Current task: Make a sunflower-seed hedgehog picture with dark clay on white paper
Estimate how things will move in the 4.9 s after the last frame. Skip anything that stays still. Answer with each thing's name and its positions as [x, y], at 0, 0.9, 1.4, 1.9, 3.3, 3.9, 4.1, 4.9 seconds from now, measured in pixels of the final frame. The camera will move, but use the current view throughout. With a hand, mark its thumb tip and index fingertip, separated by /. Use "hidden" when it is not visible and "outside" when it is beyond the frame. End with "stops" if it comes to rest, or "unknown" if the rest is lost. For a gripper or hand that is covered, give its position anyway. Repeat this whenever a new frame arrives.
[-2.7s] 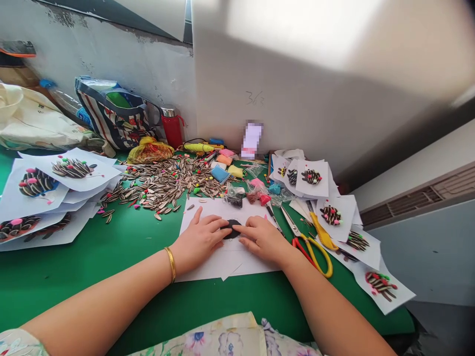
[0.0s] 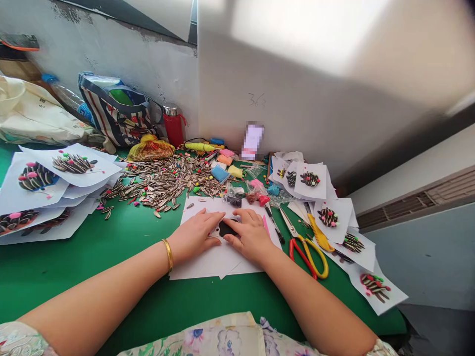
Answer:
left hand: [220, 238]/[228, 216] [219, 240]/[227, 217] [219, 241]/[227, 224] stops
right hand: [226, 237]/[225, 220] [233, 232]/[231, 219] [234, 238]/[231, 222] [238, 234]/[234, 221] [233, 250]/[227, 228] [232, 257]/[227, 225] [232, 254]/[228, 224] [232, 247]/[230, 220]

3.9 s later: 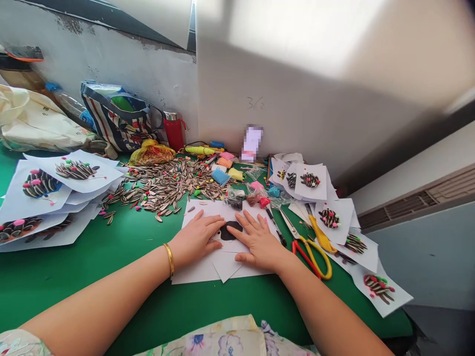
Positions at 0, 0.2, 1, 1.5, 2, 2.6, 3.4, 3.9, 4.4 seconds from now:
right hand: [233, 260]/[228, 228] [233, 257]/[229, 226] [233, 250]/[230, 222] [233, 248]/[231, 221] [234, 246]/[235, 219] [234, 244]/[234, 219] [232, 241]/[232, 222] [237, 237]/[236, 221] [241, 234]/[238, 224]

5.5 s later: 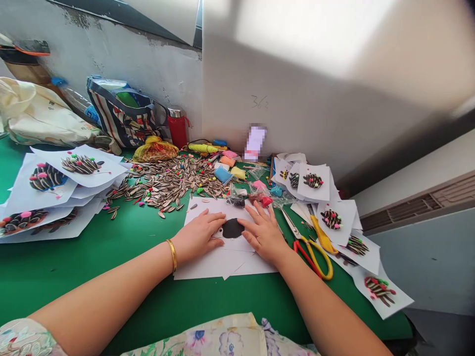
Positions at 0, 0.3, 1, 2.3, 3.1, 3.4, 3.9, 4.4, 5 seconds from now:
left hand: [222, 241]/[229, 223] [222, 242]/[228, 221] [222, 241]/[228, 221] [222, 242]/[228, 225] [221, 242]/[228, 225] [220, 242]/[228, 225] [221, 241]/[230, 237] [221, 241]/[234, 235] [224, 239]/[236, 234]
right hand: [243, 232]/[238, 221] [229, 248]/[225, 228] [225, 245]/[223, 223] [228, 248]/[224, 234] [233, 244]/[228, 231] [236, 241]/[232, 230] [235, 241]/[231, 231] [236, 240]/[232, 231] [243, 231]/[237, 225]

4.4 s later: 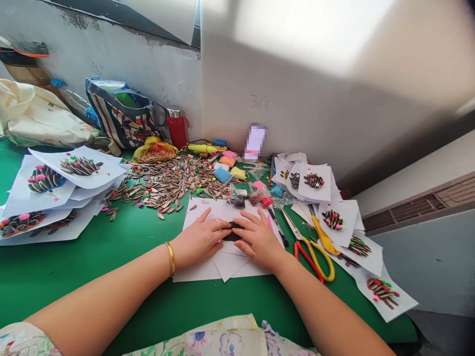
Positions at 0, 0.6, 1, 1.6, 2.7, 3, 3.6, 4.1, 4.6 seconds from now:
left hand: [221, 242]/[233, 236] [223, 241]/[236, 236] [222, 241]/[235, 232] [222, 241]/[229, 234] [229, 245]/[234, 231] [228, 244]/[233, 230] [227, 247]/[234, 230] [227, 248]/[236, 233] [222, 245]/[232, 220]
right hand: [236, 242]/[231, 232] [243, 232]/[237, 227] [243, 233]/[235, 226] [235, 241]/[227, 230] [248, 231]/[239, 225] [247, 235]/[236, 229] [251, 231]/[241, 226] [246, 239]/[236, 230] [243, 244]/[233, 239]

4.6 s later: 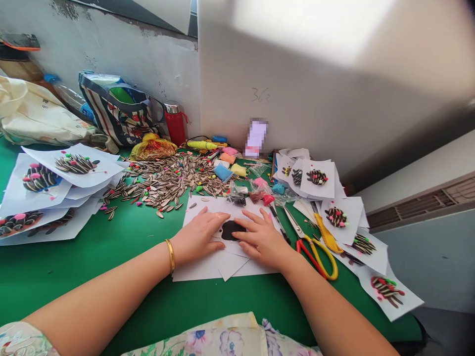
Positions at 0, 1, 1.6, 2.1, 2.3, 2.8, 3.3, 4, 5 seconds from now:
right hand: [244, 243]/[234, 237] [237, 235]/[237, 210] [239, 231]/[242, 206] [240, 229]/[243, 205] [243, 227]/[243, 205] [246, 225]/[244, 205] [248, 220]/[246, 202] [246, 223]/[239, 214] [228, 244]/[224, 224]

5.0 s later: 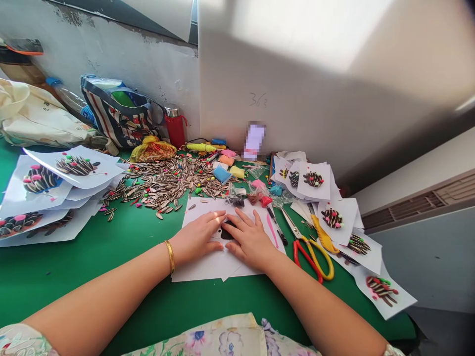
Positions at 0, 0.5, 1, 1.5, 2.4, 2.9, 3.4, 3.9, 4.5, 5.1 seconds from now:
small plastic bag of dark clay: [237, 200] [237, 200] [237, 200] [237, 200] [231, 204] [225, 220] [229, 226] [229, 226] [230, 224] [225, 223]
left hand: [222, 245]/[231, 219] [221, 245]/[229, 218] [223, 252]/[234, 233] [221, 237]/[228, 230] [217, 223]/[221, 212] [220, 231]/[219, 217] [220, 231]/[222, 217] [221, 229]/[225, 219] [216, 220]/[224, 216] [216, 219]/[216, 210]
right hand: [227, 245]/[222, 225] [235, 238]/[234, 217] [238, 236]/[236, 221] [248, 222]/[240, 219] [238, 208]/[235, 209] [233, 223]/[230, 223] [228, 234]/[228, 211] [223, 233]/[225, 209] [228, 228]/[227, 204] [223, 235]/[225, 206]

